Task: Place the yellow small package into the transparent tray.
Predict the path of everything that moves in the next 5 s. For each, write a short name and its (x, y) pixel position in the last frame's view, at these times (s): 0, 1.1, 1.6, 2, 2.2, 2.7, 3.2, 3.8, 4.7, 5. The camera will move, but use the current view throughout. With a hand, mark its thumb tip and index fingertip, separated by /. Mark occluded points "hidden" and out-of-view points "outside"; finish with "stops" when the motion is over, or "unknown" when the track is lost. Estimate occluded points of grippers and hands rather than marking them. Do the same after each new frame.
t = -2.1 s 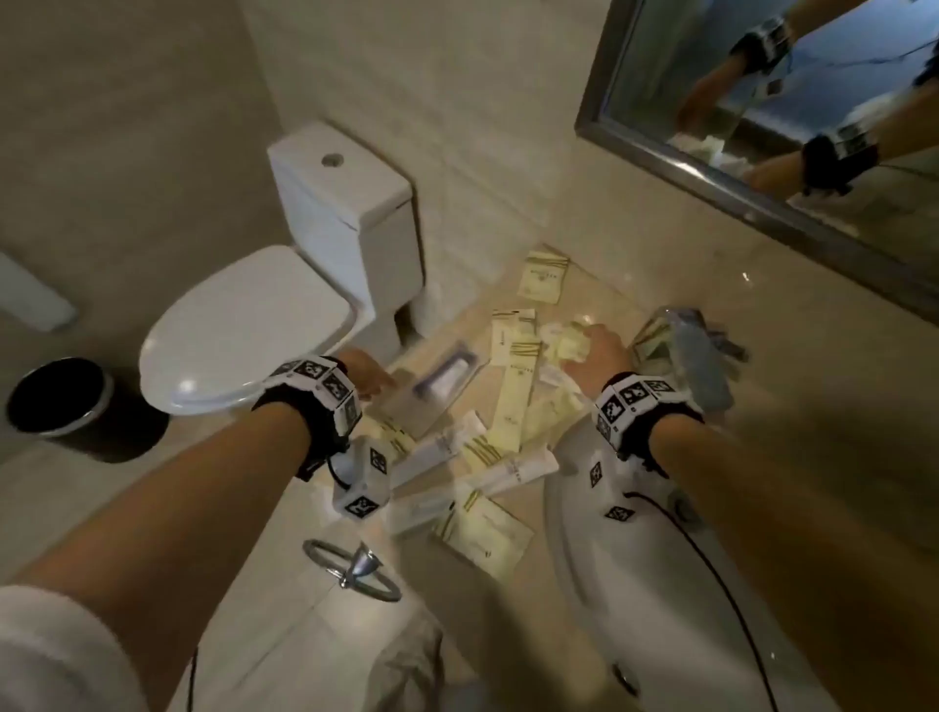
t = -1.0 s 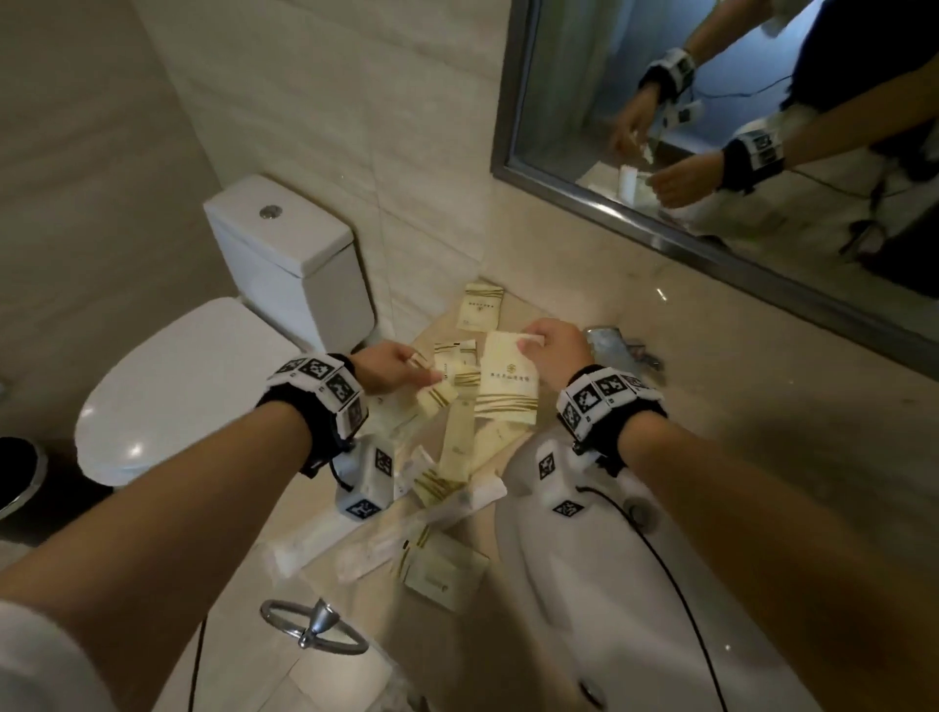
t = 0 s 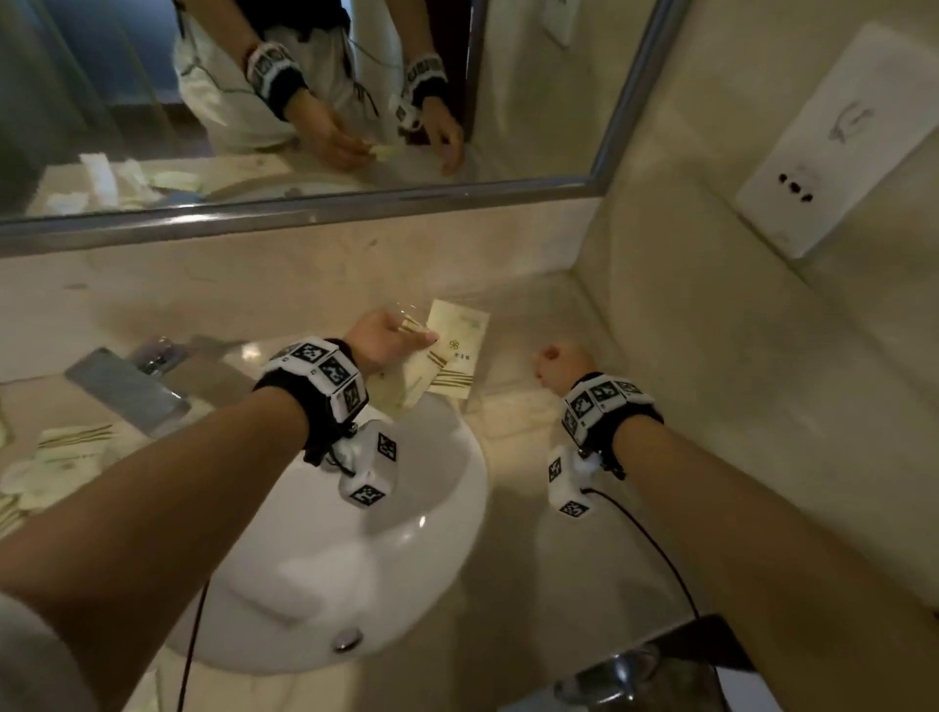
small yellow striped packet: (456, 348) (494, 360) (490, 380) (477, 379) (476, 383) (491, 388) (510, 387) (511, 410) stops
small yellow striped packet: (412, 367) (453, 384) (447, 404) (432, 403) (428, 406) (441, 408) (454, 397) (428, 391) (490, 384) (548, 382)
transparent tray: (531, 345) (531, 345) (544, 381) (554, 406) (559, 415) (555, 425) stops
left hand: (438, 337)/(430, 351) (477, 355)/(473, 366) (472, 371)/(463, 384) (458, 370)/(452, 383) (457, 372)/(451, 385) (471, 372)/(467, 384) (479, 366)/(473, 379) (446, 358)/(434, 371) (473, 383)/(485, 338) (487, 367)/(490, 355)
right hand: (539, 353)/(535, 373) (588, 376)/(527, 370) (542, 415)/(556, 413) (563, 451)/(554, 442) (570, 466)/(561, 462) (566, 414)/(565, 448) (526, 375)/(523, 378) (535, 421)/(531, 421) (507, 377)/(502, 376) (571, 378)/(566, 377)

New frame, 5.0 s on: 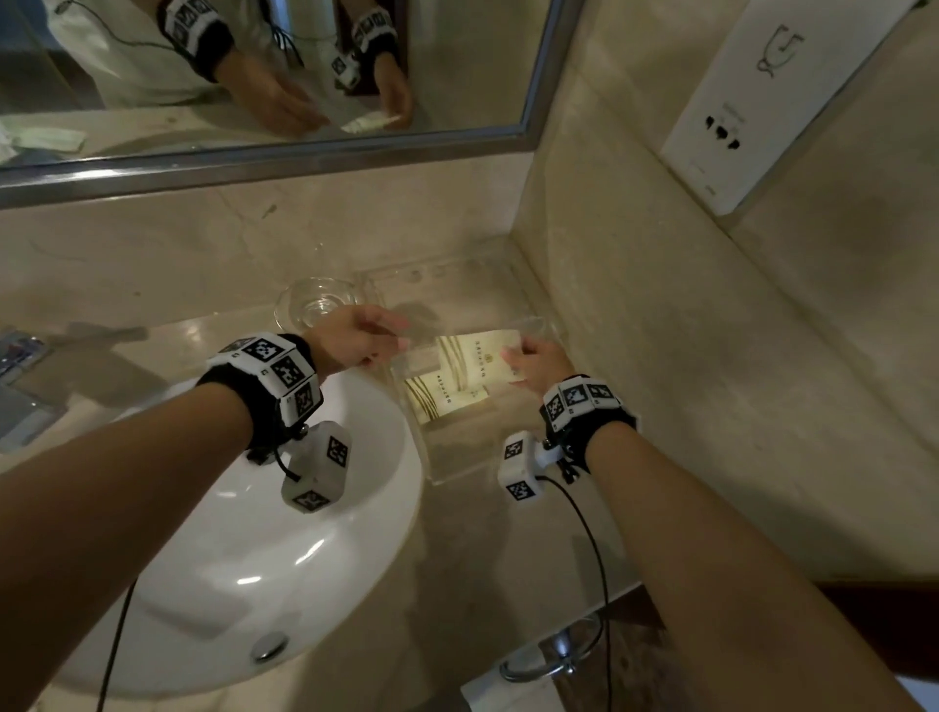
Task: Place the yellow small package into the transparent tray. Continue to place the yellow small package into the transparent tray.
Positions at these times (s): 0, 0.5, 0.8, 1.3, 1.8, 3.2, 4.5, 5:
small yellow striped packet: (480, 358) (528, 381) (520, 376) (511, 373) hidden hidden (539, 359) (539, 359)
left hand: (406, 347)/(409, 333) (424, 355)/(434, 345) (426, 350)/(435, 339) (409, 344)/(417, 333) (332, 345)/(338, 337) outside outside outside
right hand: (503, 353)/(500, 351) (550, 361)/(550, 359) (546, 352)/(557, 348) (507, 399)/(522, 365) (484, 340)/(490, 345) outside outside outside

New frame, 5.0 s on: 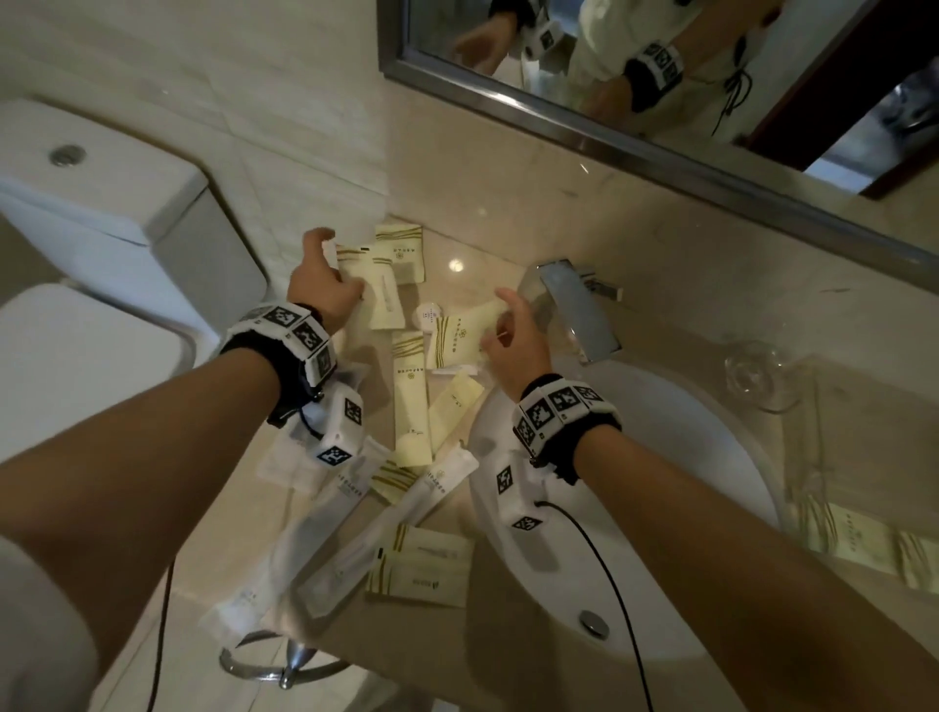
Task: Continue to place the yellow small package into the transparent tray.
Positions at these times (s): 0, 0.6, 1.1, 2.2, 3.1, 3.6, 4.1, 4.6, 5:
small yellow striped packet: (467, 335) (657, 279) (928, 414) (842, 535) (860, 534) stops
small yellow striped packet: (373, 286) (564, 265) (838, 392) (802, 437) (901, 471) outside outside (917, 560) (932, 564)
left hand: (356, 281)/(337, 237) (599, 245)/(581, 265) (864, 398)/(867, 403) (825, 436)/(833, 446) (900, 474)/outside outside outside (915, 489)/(911, 484) (910, 475)/(925, 480)
right hand: (487, 335)/(489, 295) (703, 290)/(712, 234) outside/(935, 414) (867, 542)/(868, 547) outside/(917, 539) outside outside outside outside

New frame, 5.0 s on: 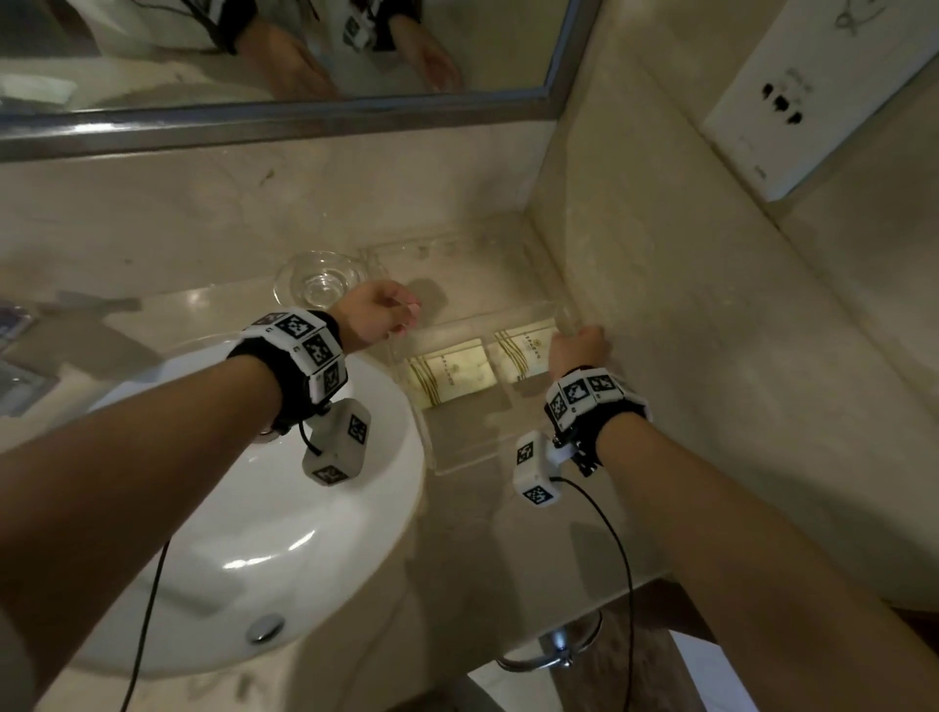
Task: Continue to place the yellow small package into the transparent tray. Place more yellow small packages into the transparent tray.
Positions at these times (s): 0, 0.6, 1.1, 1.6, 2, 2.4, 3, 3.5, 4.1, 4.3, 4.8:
small yellow striped packet: hidden hidden outside outside outside outside outside outside outside outside (214, 290)
small yellow striped packet: outside outside outside outside outside outside outside outside outside outside (188, 328)
left hand: (414, 309)/(421, 307) outside outside outside outside outside outside outside outside outside (136, 259)/(138, 281)
right hand: (556, 336)/(571, 334) (33, 371)/(20, 389) outside outside outside outside outside outside outside outside (255, 294)/(273, 271)

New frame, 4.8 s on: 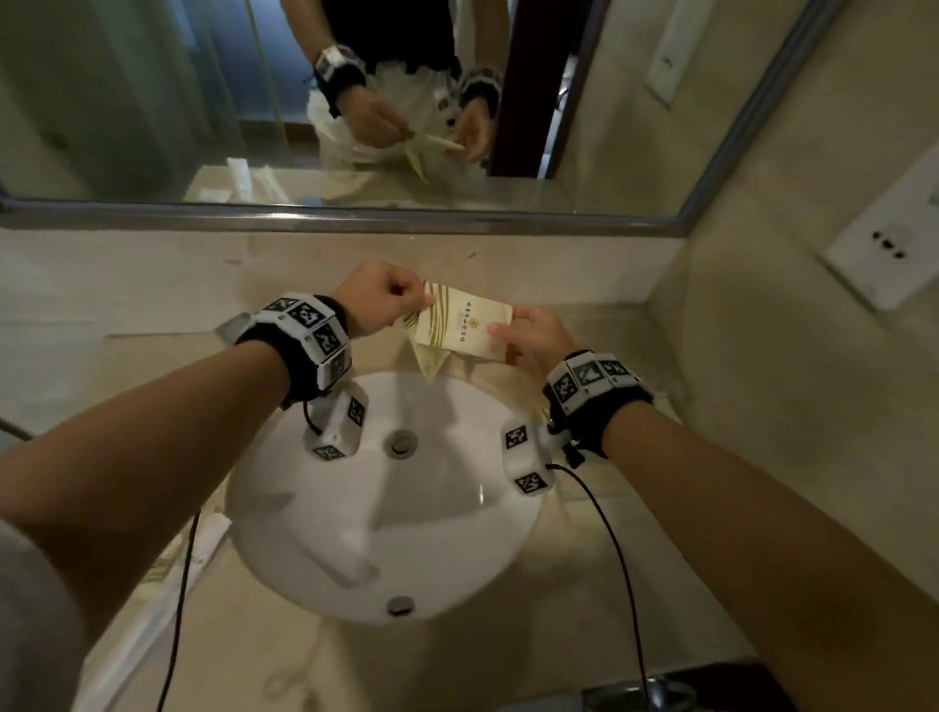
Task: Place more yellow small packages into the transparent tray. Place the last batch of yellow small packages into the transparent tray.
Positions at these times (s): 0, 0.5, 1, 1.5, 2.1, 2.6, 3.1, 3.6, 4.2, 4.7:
small yellow striped packet: (465, 323) (616, 423) (577, 420) stops
small yellow striped packet: (425, 348) (527, 362) (525, 368) (550, 355) (659, 377) (667, 423) (653, 414) stops
left hand: (431, 297)/(423, 311) (510, 350)/(524, 352) (509, 356)/(516, 352) (536, 345)/(541, 340) (622, 379)/(626, 372) (592, 372)/(598, 372) (567, 368)/(573, 367) (528, 337)/(533, 337) (86, 381)/(84, 384) (28, 530)/(16, 532)
right hand: (487, 330)/(491, 318) (634, 424)/(635, 418) (597, 422)/(601, 418) (624, 406)/(616, 408) (663, 400)/(670, 402) (678, 445)/(679, 450) (671, 422)/(663, 425) (612, 354)/(609, 362) (208, 385)/(219, 412) (204, 494)/(178, 480)

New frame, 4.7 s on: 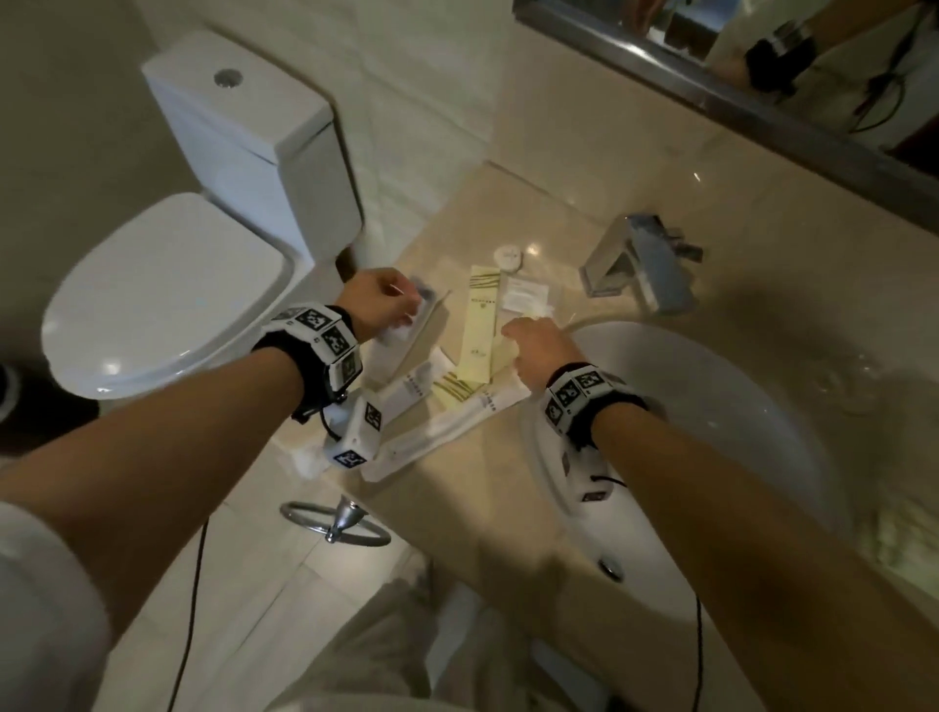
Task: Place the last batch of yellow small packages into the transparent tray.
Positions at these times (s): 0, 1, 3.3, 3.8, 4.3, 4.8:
long yellow striped packet: (494, 361) (498, 341) outside outside stops
long yellow striped packet: (478, 324) (492, 269) outside outside outside outside
left hand: (413, 304)/(415, 302) (492, 272)/(491, 275) outside outside outside outside
right hand: (521, 358)/(502, 330) (538, 343)/(540, 338) outside outside outside outside

